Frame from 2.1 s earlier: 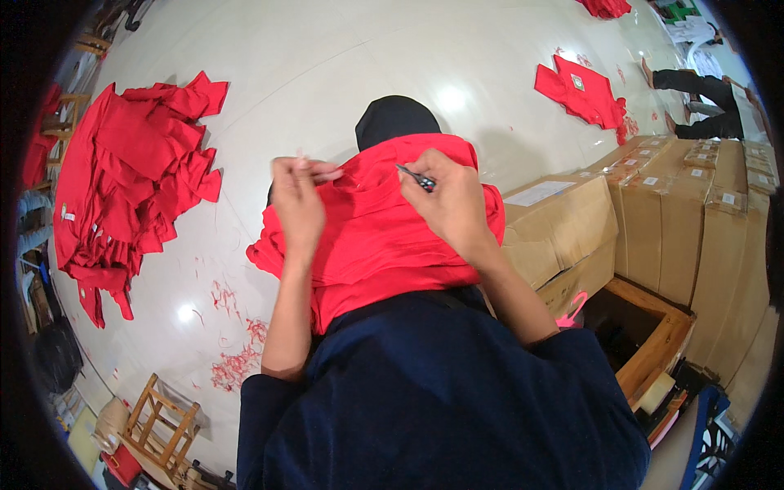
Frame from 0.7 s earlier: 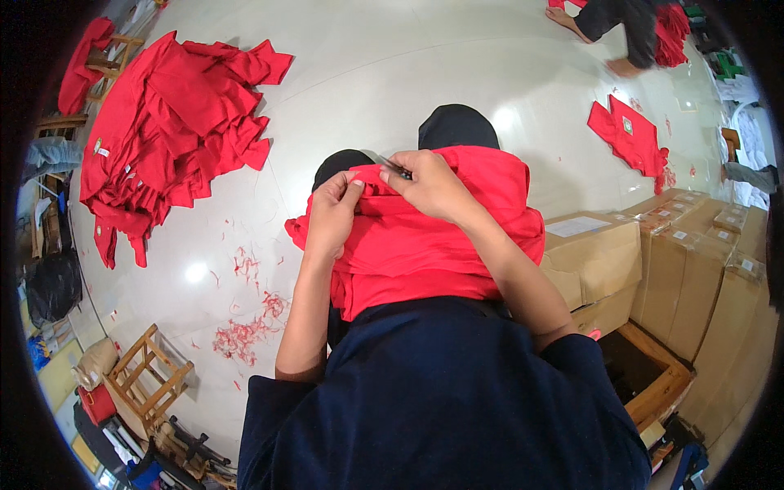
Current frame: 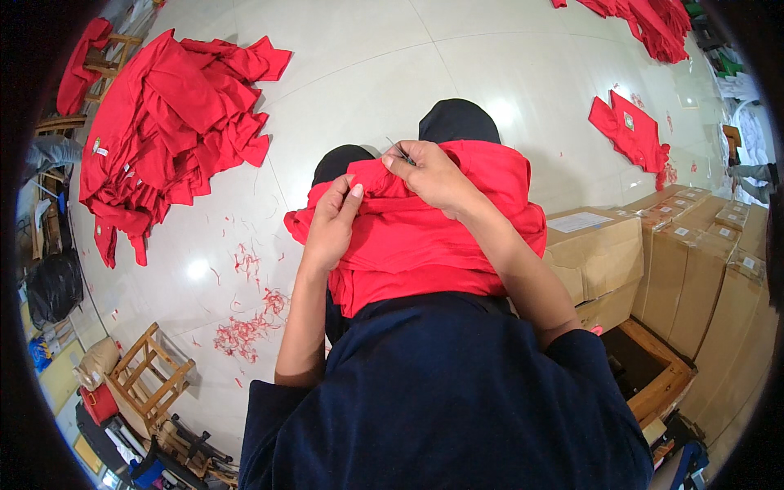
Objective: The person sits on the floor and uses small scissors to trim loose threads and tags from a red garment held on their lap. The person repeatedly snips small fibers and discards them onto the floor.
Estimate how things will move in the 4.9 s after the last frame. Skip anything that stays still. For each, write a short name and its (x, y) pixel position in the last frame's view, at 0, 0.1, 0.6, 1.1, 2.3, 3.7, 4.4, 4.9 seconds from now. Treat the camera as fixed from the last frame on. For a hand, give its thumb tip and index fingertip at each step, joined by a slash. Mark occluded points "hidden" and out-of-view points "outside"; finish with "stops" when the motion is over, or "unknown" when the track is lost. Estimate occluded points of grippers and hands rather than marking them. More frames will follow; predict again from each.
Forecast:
small thread scissors: (403, 153) (404, 153) (400, 155) (401, 159) (384, 186) (461, 143) (421, 184) (419, 162)
left hand: (360, 186)/(370, 183) (359, 185)/(364, 178) (375, 187)/(375, 180) (371, 178)/(374, 184) (363, 173)/(366, 179) (377, 180)/(359, 173) (374, 197)/(360, 199) (379, 195)/(369, 174)
right hand: (384, 159)/(383, 166) (384, 159)/(381, 165) (384, 162)/(380, 161) (382, 164)/(384, 157) (381, 193)/(392, 184) (458, 159)/(466, 140) (385, 186)/(403, 180) (394, 173)/(406, 164)

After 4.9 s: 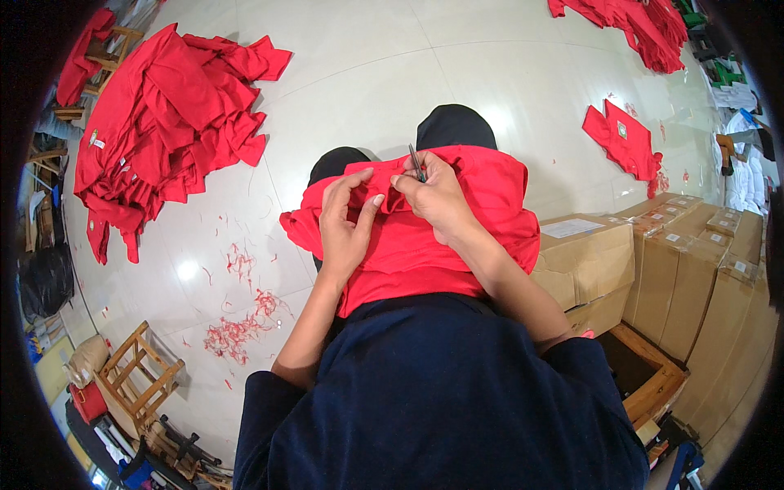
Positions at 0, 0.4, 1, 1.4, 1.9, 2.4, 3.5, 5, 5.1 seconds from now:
small thread scissors: (416, 165) (415, 165) (402, 183) (391, 199) (388, 202) (521, 158) (511, 161) (529, 159) (552, 157)
bundle of red T-shirts: (414, 227) (415, 227) (415, 227) (415, 228) (414, 227) (412, 229) (436, 225) stops
left hand: (375, 197)/(366, 175) (368, 184)/(369, 183) (350, 176)/(356, 180) (357, 180)/(363, 182) (356, 181)/(361, 184) (219, 302)/(219, 308) (469, 159)/(462, 153) (456, 152)/(455, 135) (459, 153)/(457, 135)
right hand: (391, 176)/(404, 167) (390, 177)/(399, 165) (390, 188)/(403, 171) (383, 202)/(387, 192) (383, 206)/(382, 197) (495, 152)/(512, 143) (495, 162)/(496, 152) (511, 149)/(518, 143) (535, 148)/(540, 145)

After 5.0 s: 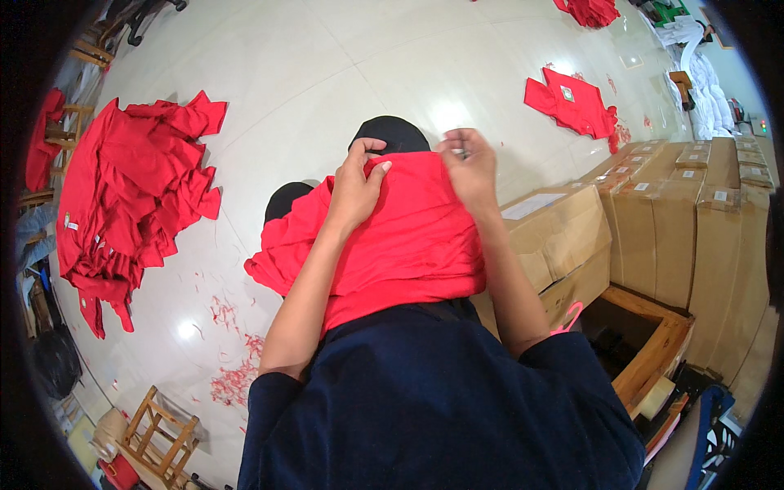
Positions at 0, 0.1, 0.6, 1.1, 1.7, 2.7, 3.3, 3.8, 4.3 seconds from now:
small thread scissors: (462, 149) (486, 141) (475, 148) (449, 187) (453, 191) (424, 224) (421, 226) (415, 224) (407, 220)
left hand: (385, 163)/(381, 147) (387, 164)/(382, 147) (398, 174)/(395, 150) (397, 225)/(396, 205) (394, 223)/(391, 214) (393, 223)/(389, 218) stops
right hand: (442, 145)/(447, 137) (466, 137)/(471, 133) (451, 152)/(458, 144) (436, 193)/(441, 178) (439, 198)/(445, 184) (419, 232)/(421, 213) (418, 231)/(418, 215) (412, 230)/(412, 219) (412, 231)/(412, 219)

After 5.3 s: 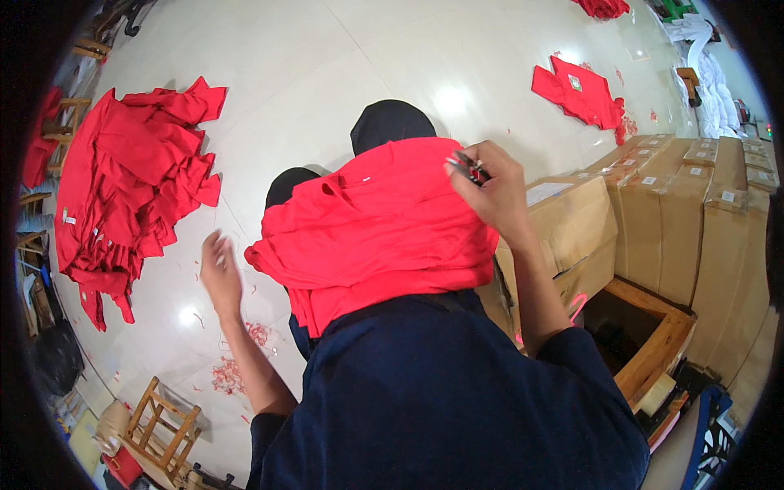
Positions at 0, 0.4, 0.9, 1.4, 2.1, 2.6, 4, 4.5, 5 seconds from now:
small thread scissors: (469, 169) (436, 155) (470, 214) (428, 136) (441, 187) (446, 195) (431, 195) stops
left hand: (228, 244)/(218, 234) (322, 208)/(312, 194) (312, 253)/(307, 246) (370, 165)/(362, 148) (384, 185)/(385, 179) (407, 191)/(409, 180) (401, 187)/(400, 182) stops
right hand: (454, 170)/(463, 153) (424, 161)/(429, 148) (453, 217)/(462, 213) (420, 143)/(426, 134) (434, 189)/(438, 176) (433, 200)/(443, 184) (422, 200)/(428, 186) (420, 198)/(424, 192) (421, 198)/(427, 194)

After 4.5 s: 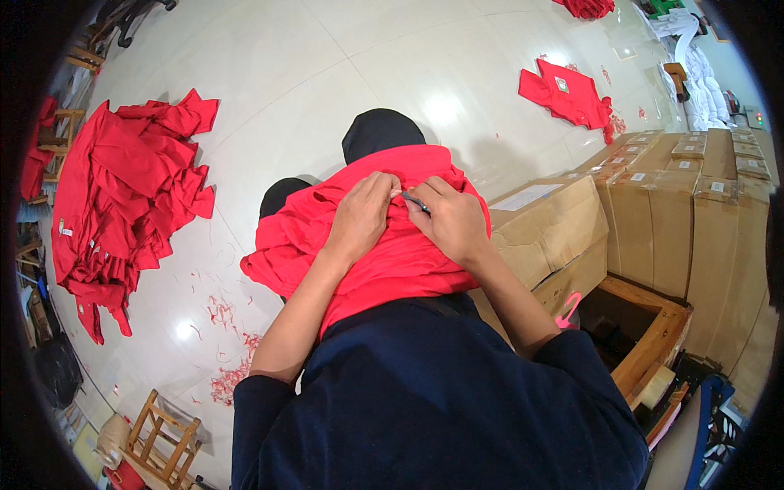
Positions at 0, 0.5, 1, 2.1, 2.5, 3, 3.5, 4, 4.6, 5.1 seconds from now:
small thread scissors: (416, 202) (417, 204) (421, 206) (335, 172) (339, 170) (335, 181) (334, 177) (335, 174) (337, 167) (334, 200)
left hand: (395, 192)/(393, 188) (394, 191)/(392, 188) (381, 186)/(382, 187) (321, 195)/(320, 195) (315, 200)/(320, 190) (307, 197)/(308, 190) (316, 197)/(315, 193) (313, 193)/(312, 195) stops
right hand: (412, 205)/(415, 198) (413, 205)/(419, 200) (414, 206)/(418, 198) (337, 184)/(337, 173) (330, 186)/(324, 184) (327, 197)/(327, 199) (328, 194)/(327, 198) (329, 191)/(329, 197) (323, 185)/(329, 177) (326, 210)/(335, 194)

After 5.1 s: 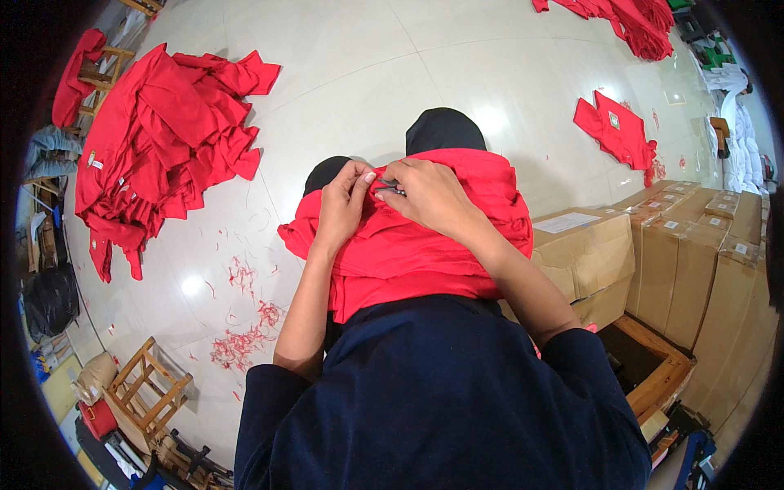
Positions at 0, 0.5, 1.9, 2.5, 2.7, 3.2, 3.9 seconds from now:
small thread scissors: (392, 186) (391, 183) (398, 181) (392, 188) (393, 187) (430, 158) (509, 178)
left hand: (371, 173)/(370, 177) (371, 173)/(372, 180) (367, 170)/(370, 178) (367, 170)/(369, 179) (368, 171)/(370, 180) (346, 162)/(354, 168) (360, 205)/(351, 170)
right hand: (383, 194)/(394, 180) (382, 189)/(389, 183) (388, 189)/(394, 174) (389, 194)/(390, 183) (390, 193)/(392, 185) (412, 168)/(427, 144) (497, 177)/(504, 171)

